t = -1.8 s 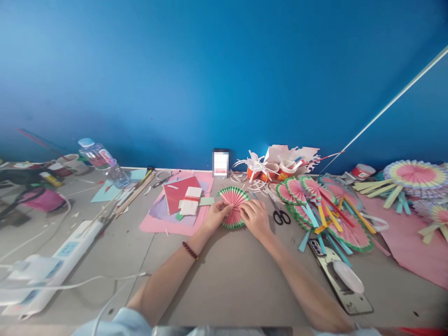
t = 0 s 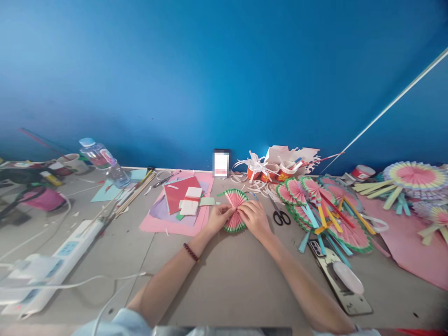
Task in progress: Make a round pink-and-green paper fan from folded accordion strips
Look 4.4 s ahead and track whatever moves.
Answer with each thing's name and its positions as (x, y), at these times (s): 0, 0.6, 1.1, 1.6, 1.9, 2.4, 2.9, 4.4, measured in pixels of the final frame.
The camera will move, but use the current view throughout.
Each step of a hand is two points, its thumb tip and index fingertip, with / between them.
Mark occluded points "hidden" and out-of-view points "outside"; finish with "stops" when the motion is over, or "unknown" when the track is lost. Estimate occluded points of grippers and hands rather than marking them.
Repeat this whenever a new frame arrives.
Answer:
pink-and-green pleated paper fan: (235, 209) (234, 209) (233, 206) (228, 202) (232, 206) (234, 205) (237, 204) (243, 219)
left hand: (237, 208)/(235, 215) (236, 207)/(234, 212) (232, 204)/(229, 211) (225, 199)/(230, 202) (232, 203)/(237, 208) (235, 209)/(233, 204) (230, 206)/(230, 203) (235, 210)/(236, 209)
right hand: (241, 209)/(238, 210) (242, 209)/(238, 211) (246, 205)/(244, 207) (252, 203)/(249, 200) (241, 210)/(236, 206) (232, 219)/(230, 210) (236, 215)/(234, 208) (240, 207)/(239, 209)

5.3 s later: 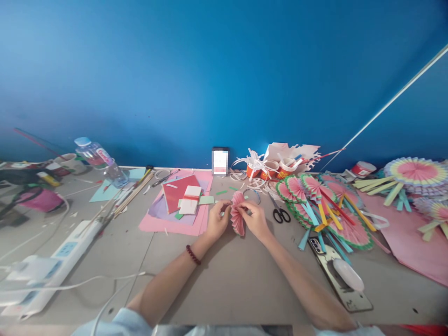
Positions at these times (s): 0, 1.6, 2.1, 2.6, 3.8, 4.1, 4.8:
pink-and-green pleated paper fan: (238, 213) (238, 193) (235, 186) (232, 190) (233, 194) (236, 200) (232, 200)
left hand: (230, 206)/(232, 205) (223, 198)/(218, 192) (224, 200)/(217, 190) (229, 204)/(225, 197) (234, 206)/(232, 204) (232, 205)/(234, 204) (228, 201)/(230, 200)

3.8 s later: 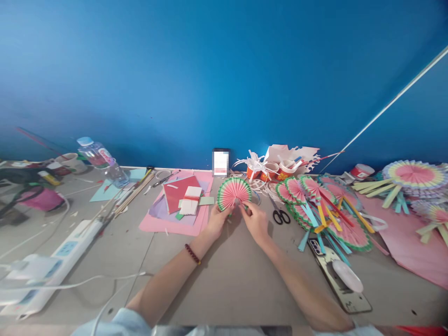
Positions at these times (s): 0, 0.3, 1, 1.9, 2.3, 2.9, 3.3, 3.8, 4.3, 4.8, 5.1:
pink-and-green pleated paper fan: (234, 195) (236, 201) (232, 200) stops

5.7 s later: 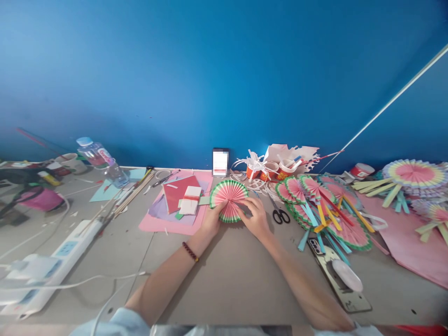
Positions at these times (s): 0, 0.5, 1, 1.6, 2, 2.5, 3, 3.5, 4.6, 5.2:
pink-and-green pleated paper fan: (230, 201) (231, 202) (227, 199) (226, 198) (227, 198) (227, 198) (232, 200) (241, 197) (237, 209) (237, 208)
left hand: (227, 201)/(228, 197) (229, 201)/(229, 198) (225, 199)/(225, 197) (223, 198)/(224, 196) (224, 199)/(225, 196) (223, 198)/(223, 195) (223, 201)/(219, 193) unknown
right hand: (240, 207)/(238, 203) (246, 205)/(242, 207) (242, 207)/(241, 202) (245, 204)/(242, 202) (248, 204)/(242, 204) (244, 205)/(243, 198) (252, 199)/(250, 199) (259, 195)/(257, 199) (253, 216)/(250, 217) (251, 217)/(249, 217)

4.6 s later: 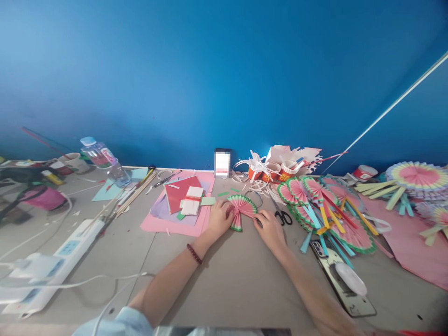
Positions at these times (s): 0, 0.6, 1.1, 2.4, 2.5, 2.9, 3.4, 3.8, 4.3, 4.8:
pink-and-green pleated paper fan: (239, 210) (238, 210) (239, 210) (230, 203) stops
clear packet of red paper: (183, 192) (183, 192) (183, 192) (183, 192) (183, 192) (183, 192) (184, 186) (189, 191) (197, 189) (202, 186)
white bundle with red band: (193, 201) (193, 201) (193, 201) (181, 198) (172, 195) (172, 198) (171, 197) (179, 197) (178, 198) (171, 203)
small green paper strip: (208, 201) (208, 201) (208, 201) (201, 197) (196, 196) (194, 202) (190, 211) (186, 220) (188, 222) (188, 217)
left hand: (230, 212)/(235, 208) (232, 213)/(236, 206) (236, 217)/(240, 207) (196, 197)/(197, 196) (194, 194)/(193, 194) (203, 203)/(201, 194) (200, 193)/(200, 195) (206, 194)/(204, 200) (205, 198)/(208, 195) (194, 197)/(195, 190)
right hand: (256, 218)/(253, 219) (254, 218)/(251, 218) (256, 217)/(251, 218) (238, 202)/(238, 207) (240, 202)/(239, 205) (229, 214)/(229, 217) (223, 217)/(220, 216) (212, 192)/(210, 196) unknown

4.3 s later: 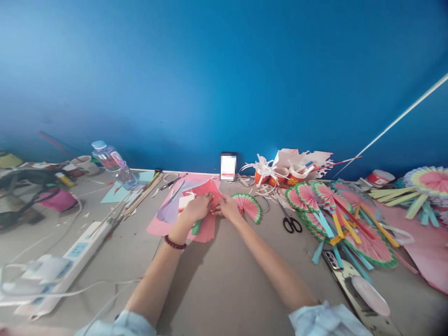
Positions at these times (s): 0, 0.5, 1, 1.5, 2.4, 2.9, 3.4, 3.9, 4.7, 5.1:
clear packet of red paper: (206, 194) (212, 191) (217, 180) (211, 176) (221, 190) (222, 191) (225, 193) (225, 194) stops
red paper sheet: hidden hidden hidden hidden hidden hidden hidden (229, 184) (235, 184) (246, 175)
white bundle with red band: (185, 202) (177, 206) (172, 207) stops
left hand: (211, 201)/(214, 199) (201, 200)/(202, 193) (201, 198)/(193, 185) (203, 177)/(203, 176) (214, 184)/(216, 181) (216, 186)/(220, 180) (218, 188)/(221, 179) (217, 187)/(220, 181) (218, 187)/(220, 185) (215, 186)/(218, 182)

